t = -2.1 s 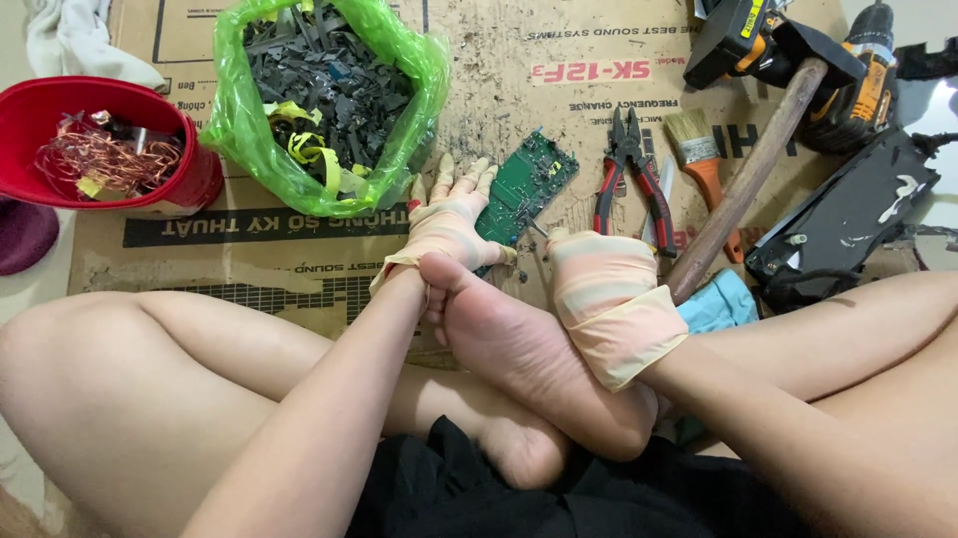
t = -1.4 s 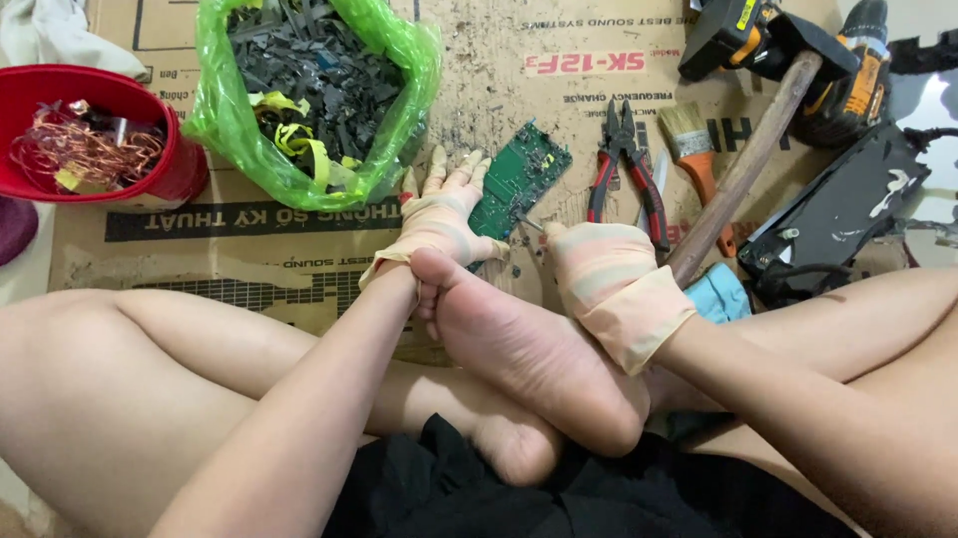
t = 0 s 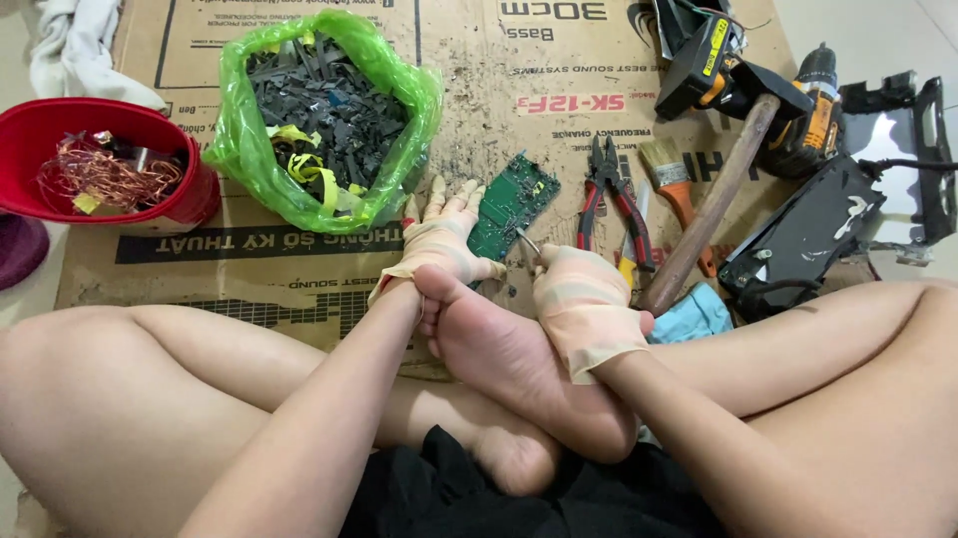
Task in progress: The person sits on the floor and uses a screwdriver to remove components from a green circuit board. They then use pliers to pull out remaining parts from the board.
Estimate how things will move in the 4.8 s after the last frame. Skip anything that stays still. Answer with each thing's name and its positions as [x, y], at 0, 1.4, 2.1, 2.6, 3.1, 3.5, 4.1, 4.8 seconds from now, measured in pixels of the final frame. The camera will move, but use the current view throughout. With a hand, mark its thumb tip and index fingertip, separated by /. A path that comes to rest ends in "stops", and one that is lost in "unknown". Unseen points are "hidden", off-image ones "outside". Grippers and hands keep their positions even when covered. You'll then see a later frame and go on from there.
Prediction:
screwdriver with amber handle: [534, 250] [535, 244] [565, 236] [569, 240] [553, 242] [550, 235] [553, 251] [552, 239]
right hand: [540, 272]/[539, 265] [533, 265]/[541, 254] [554, 234]/[544, 243] [554, 258]/[568, 231] [556, 254]/[556, 254] [548, 246]/[546, 244] [547, 259]/[553, 246] [555, 251]/[553, 247]

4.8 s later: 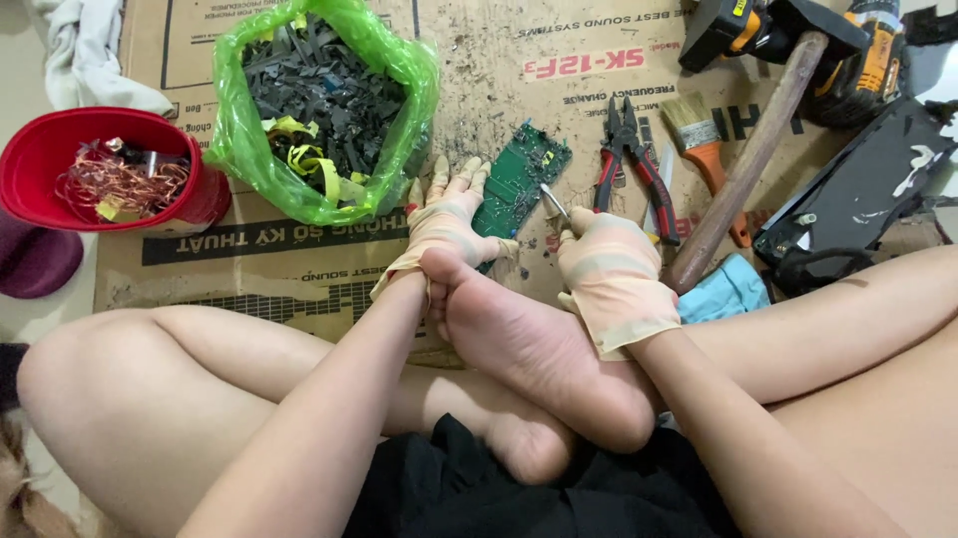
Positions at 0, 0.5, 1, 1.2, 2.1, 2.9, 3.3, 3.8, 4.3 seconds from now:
screwdriver with amber handle: [564, 217] [555, 223] [549, 218] [541, 211] [562, 210] [537, 235] [533, 242] [587, 185] [556, 181]
left hand: [511, 245]/[486, 167] [512, 243]/[486, 166] [516, 241]/[487, 167] [515, 237]/[486, 165] [512, 228]/[486, 155] [428, 224]/[414, 241] [434, 215]/[418, 227] [426, 216]/[416, 223] [416, 216]/[411, 220]
right hand: [568, 230]/[567, 225] [556, 237]/[561, 238] [551, 258]/[554, 257] [559, 247]/[539, 237] [566, 216]/[573, 200] [531, 244]/[537, 229] [532, 238]/[537, 240] [591, 196]/[591, 187] [540, 230]/[548, 219]

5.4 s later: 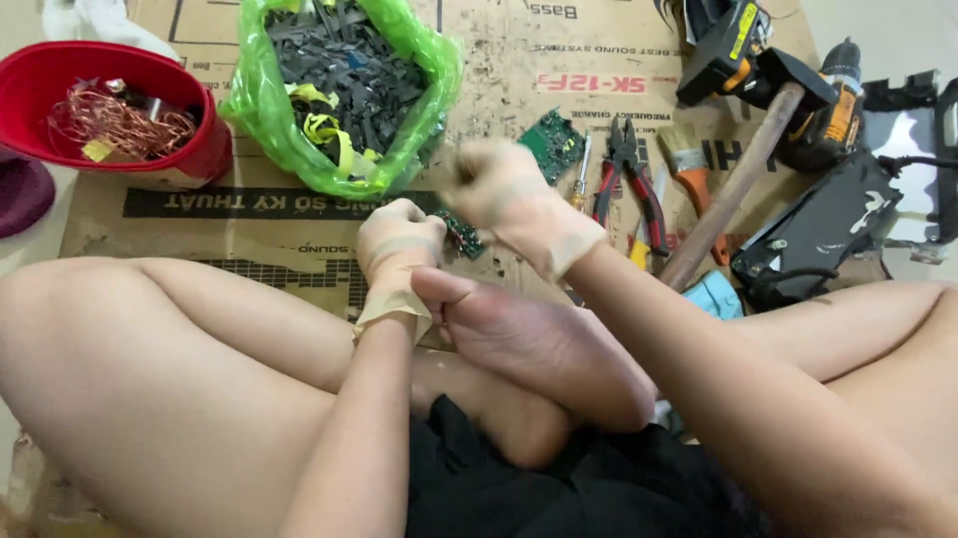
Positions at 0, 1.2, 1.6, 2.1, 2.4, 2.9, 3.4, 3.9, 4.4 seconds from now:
green circuit board: [527, 161] [527, 161] [527, 161] [527, 161] [527, 161] [527, 161] [547, 191] [494, 83] [529, 48]
red and black pliers: [626, 176] [615, 168] [642, 182] [569, 222] [583, 225] [638, 249] [661, 238] [657, 259] [612, 248]
left hand: [431, 211]/[426, 209] [437, 208]/[420, 204] [445, 213]/[429, 201] [473, 246]/[454, 206] [469, 221]/[456, 196] [538, 189]/[487, 208] [539, 181]/[506, 187] [484, 110]/[467, 110] [517, 74]/[501, 78]
right hand: [456, 194]/[448, 192] [585, 158]/[644, 167] [649, 166]/[642, 184] [554, 252]/[548, 211] [599, 214]/[597, 220] [650, 243]/[662, 253] [660, 230]/[669, 243] [646, 242]/[663, 255] [610, 236]/[620, 237]

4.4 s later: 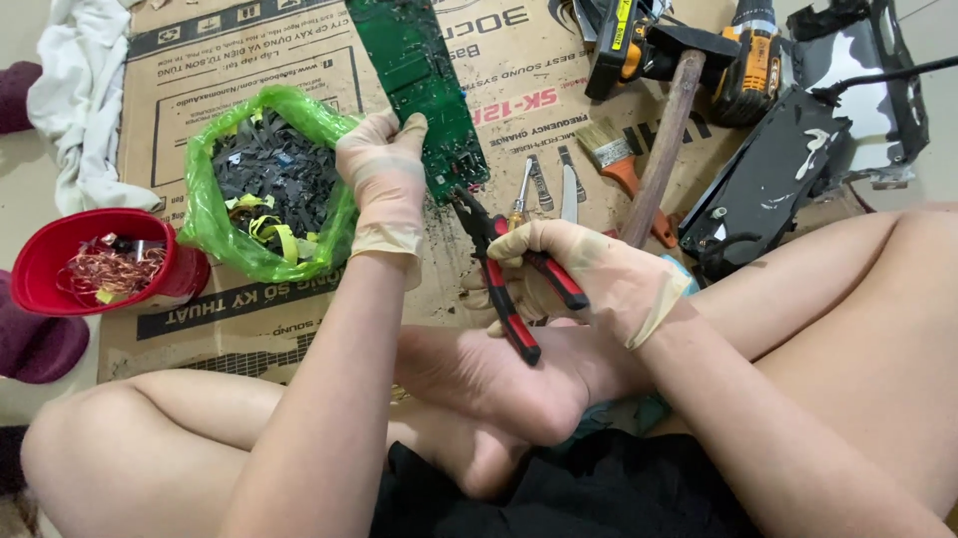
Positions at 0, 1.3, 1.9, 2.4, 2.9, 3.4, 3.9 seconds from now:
green circuit board: [419, 87] [325, 163] [327, 164] [303, 161] [300, 163] [311, 154] [313, 159]
red and black pliers: [503, 266] [469, 301] [479, 279] [496, 279] [483, 288] [499, 284] [476, 287]
left hand: [419, 112]/[406, 119] [275, 167]/[350, 107] [323, 132]/[345, 153] [304, 147]/[334, 139] [270, 153]/[321, 134] [296, 156]/[351, 135] [302, 155]/[340, 151]
right hand: [506, 253]/[519, 251] [484, 321]/[456, 330] [513, 317]/[509, 297] [500, 294]/[499, 308] [501, 292]/[476, 338] [510, 276]/[512, 321] [488, 325]/[482, 339]

